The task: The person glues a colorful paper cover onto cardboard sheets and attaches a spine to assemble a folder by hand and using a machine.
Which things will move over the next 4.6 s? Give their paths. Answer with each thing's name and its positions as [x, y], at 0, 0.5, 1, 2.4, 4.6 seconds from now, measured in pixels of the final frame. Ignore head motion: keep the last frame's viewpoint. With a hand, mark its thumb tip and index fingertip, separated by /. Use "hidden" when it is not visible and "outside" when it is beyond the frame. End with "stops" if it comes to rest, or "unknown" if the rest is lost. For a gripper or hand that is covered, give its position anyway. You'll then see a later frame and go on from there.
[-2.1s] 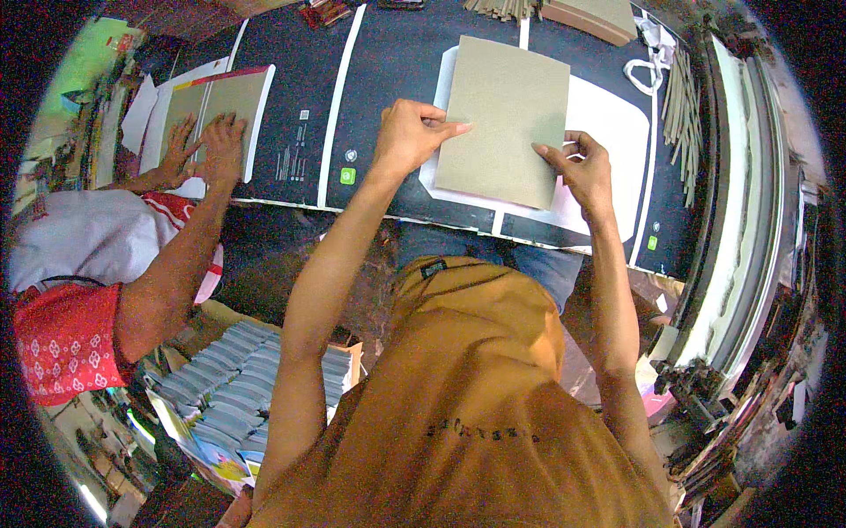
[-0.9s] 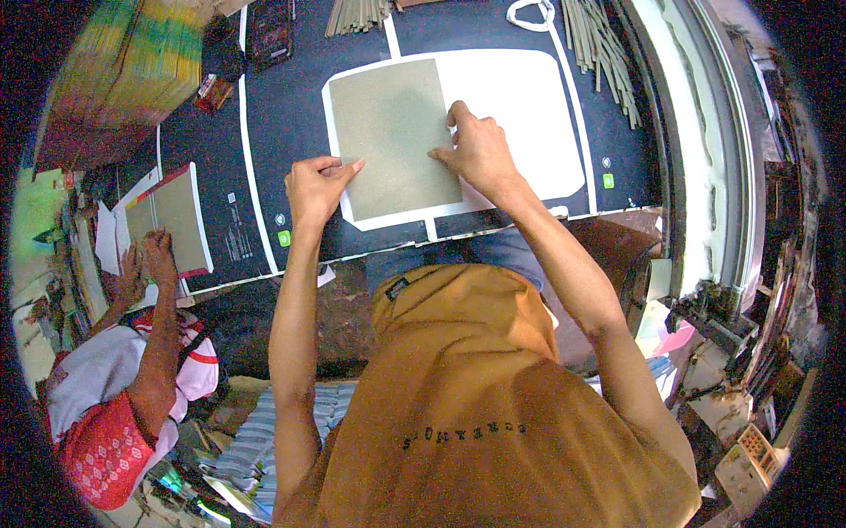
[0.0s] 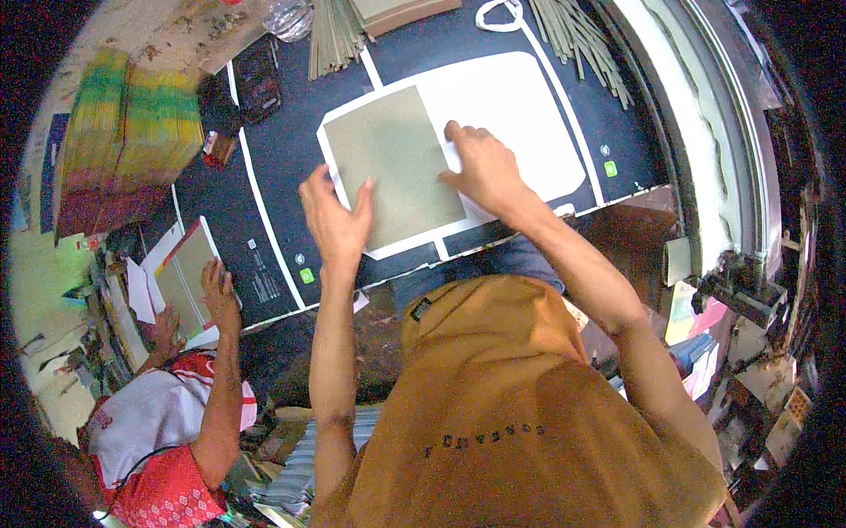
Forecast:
thin cardboard spine strip: hidden hidden hidden [289, 55] [446, 147]
left hand: [375, 185]/[334, 163] [429, 178]/[414, 145] [430, 179]/[414, 146] [283, 85]/[284, 88] [456, 150]/[436, 107]
right hand: [450, 173]/[458, 136] [517, 187]/[516, 139] [521, 191]/[519, 142] [479, 136]/[487, 83] [493, 237]/[493, 226]

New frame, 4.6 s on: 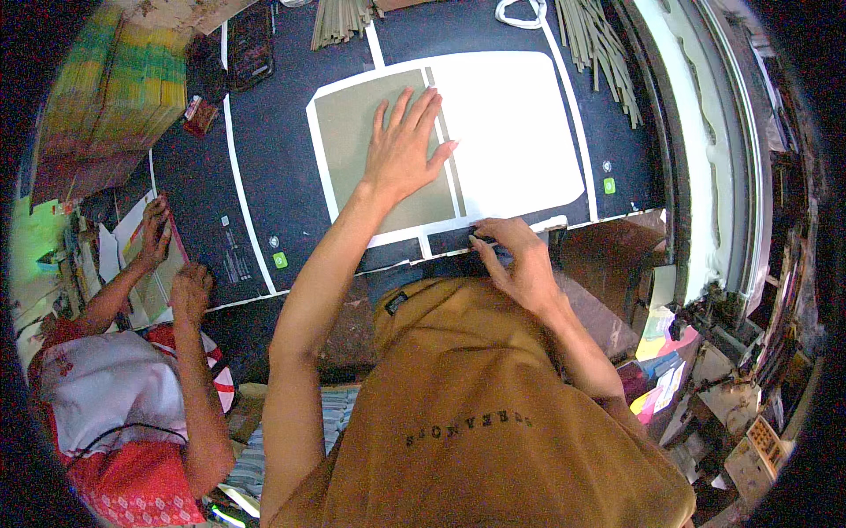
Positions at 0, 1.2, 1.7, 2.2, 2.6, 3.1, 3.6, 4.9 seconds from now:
grey cardboard sheet: outside outside outside [589, 60] [518, 126] [508, 129] stops
left hand: [453, 145]/[437, 97] [443, 46]/[406, 0] outside [439, 42]/outside [471, 161]/[447, 103] [476, 173]/[459, 113] [476, 172]/[457, 115] [463, 174]/[453, 116]
right hand: [482, 241]/[482, 230] [519, 247]/[524, 228] [579, 145]/[592, 122] [615, 62]/[628, 51] [550, 122]/[570, 109] [541, 124]/[565, 113] [540, 129]/[564, 117] unknown

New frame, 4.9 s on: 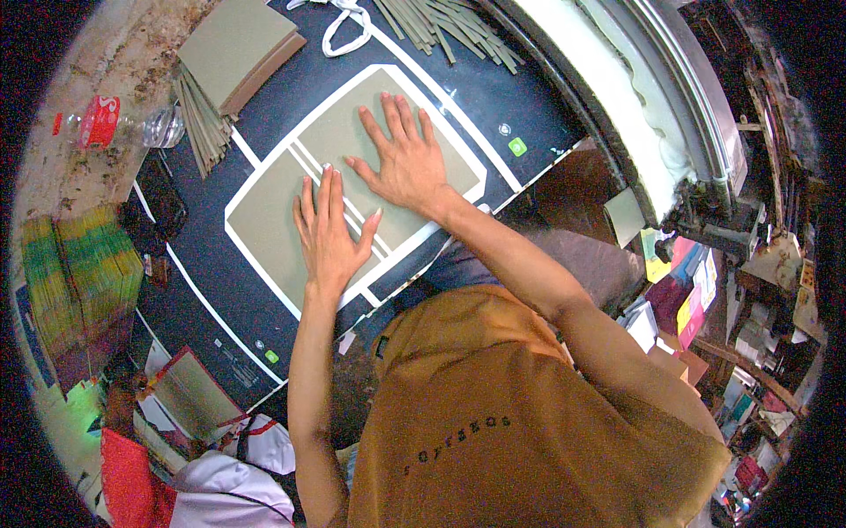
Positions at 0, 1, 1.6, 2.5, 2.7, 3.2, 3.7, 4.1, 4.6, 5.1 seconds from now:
grey cardboard sheet: [299, 231] [299, 231] [299, 231] [299, 231] [299, 231] [300, 239] [315, 278] [316, 256] [221, 327] [221, 327]
paper cover with white back: [352, 201] [352, 201] [352, 201] [352, 201] [352, 201] [352, 210] [346, 240] [356, 205] [257, 301] [257, 301]
thin cardboard spine strip: [342, 201] [342, 201] [342, 201] [342, 201] [342, 201] [339, 203] [338, 240] [353, 210] [242, 307] [242, 307]
grey cardboard sheet: [394, 158] [394, 158] [394, 158] [394, 158] [394, 158] [385, 159] [373, 187] [392, 164] [281, 269] [281, 269]
left hand: [375, 215]/[337, 172] [385, 231]/[338, 186] [379, 238]/[336, 190] [382, 229]/[331, 180] unknown

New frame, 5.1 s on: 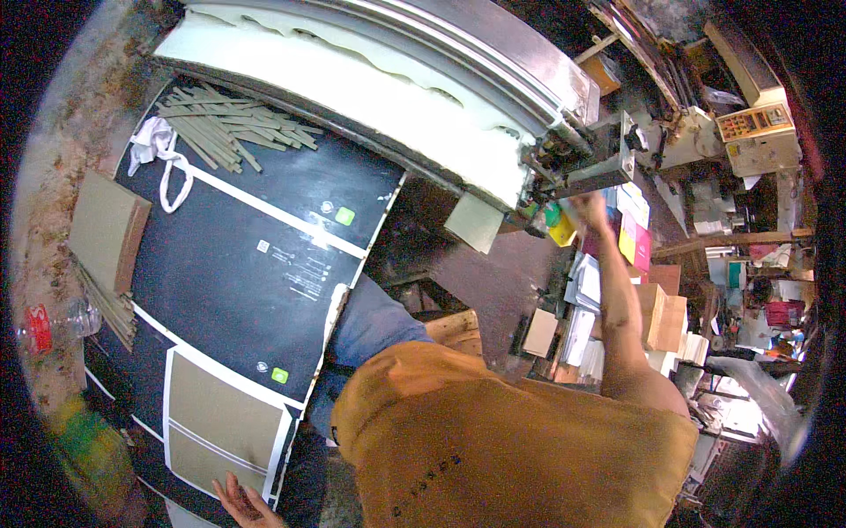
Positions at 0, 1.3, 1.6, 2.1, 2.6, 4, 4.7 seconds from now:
colorful paper cover with white back: [562, 222] outside outside outside [366, 44] [262, 308] [228, 349]
grey cardboard sheet: [103, 230] [103, 230] [103, 230] [103, 230] [103, 230] [103, 230] [162, 232]
left hand: [244, 480]/[212, 471] [202, 409]/[164, 371] [316, 47]/[307, 50] [390, 37]/[386, 49] [315, 79]/[323, 94] [169, 354]/[142, 347] [70, 349]/[62, 330]
right hand: [589, 194]/[591, 191] outside [413, 6]/outside [430, 7]/outside outside [363, 274]/[316, 262] [186, 249]/[167, 199]

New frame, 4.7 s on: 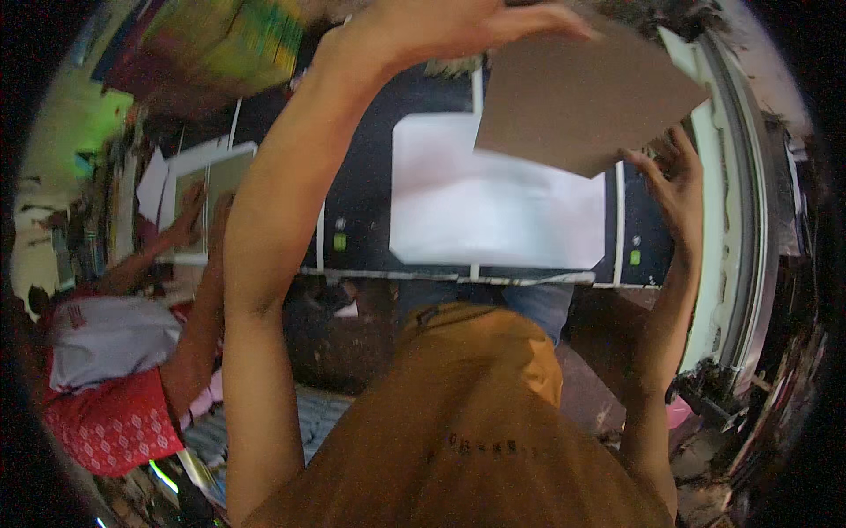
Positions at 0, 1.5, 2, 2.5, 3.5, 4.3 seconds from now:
grey cardboard sheet: [582, 99] [454, 187] [455, 187] [445, 189] stops
left hand: [544, 18]/[531, 0] [414, 200]/[398, 191] [411, 200]/[395, 191] [402, 199]/[386, 192] [467, 195]/[466, 162] [468, 197]/[467, 164]
right hand: [627, 151]/[651, 126] [488, 206]/[508, 192] [487, 208]/[505, 188] [482, 208]/[499, 193] [539, 232]/[555, 200] [549, 246]/[569, 209]

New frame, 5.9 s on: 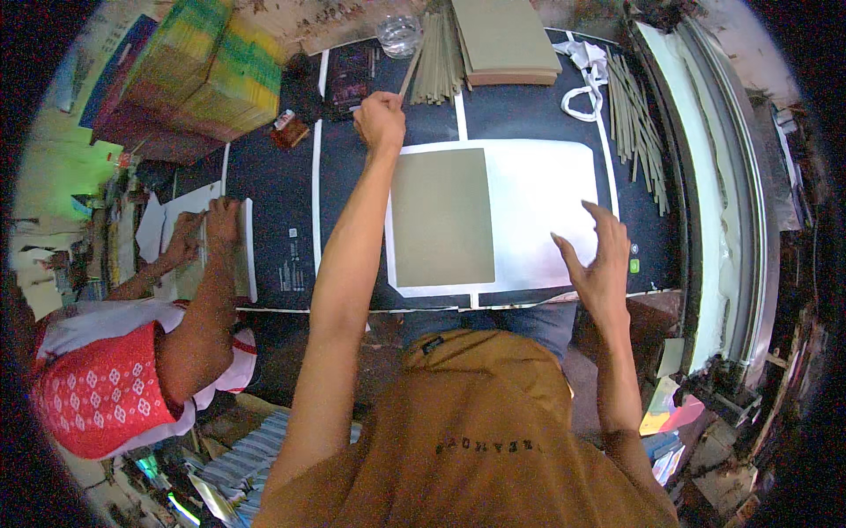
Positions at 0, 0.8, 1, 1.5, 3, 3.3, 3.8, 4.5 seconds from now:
thin cardboard spine strip: [411, 70] [409, 84] [413, 78] [509, 197] [495, 217] stops
left hand: [398, 99]/[392, 97] [399, 117]/[392, 117] [390, 112]/[380, 112] [454, 154]/[450, 131] [499, 215]/[492, 174] [502, 226]/[493, 176] [505, 242]/[494, 184] [506, 53]/[487, 24]
right hand: [561, 240]/[588, 204] [531, 240]/[548, 205] [526, 239]/[541, 202] [538, 241]/[537, 245] [509, 310]/[511, 298] [498, 312]/[502, 299] [502, 308]/[503, 288] [550, 321]/[555, 305]

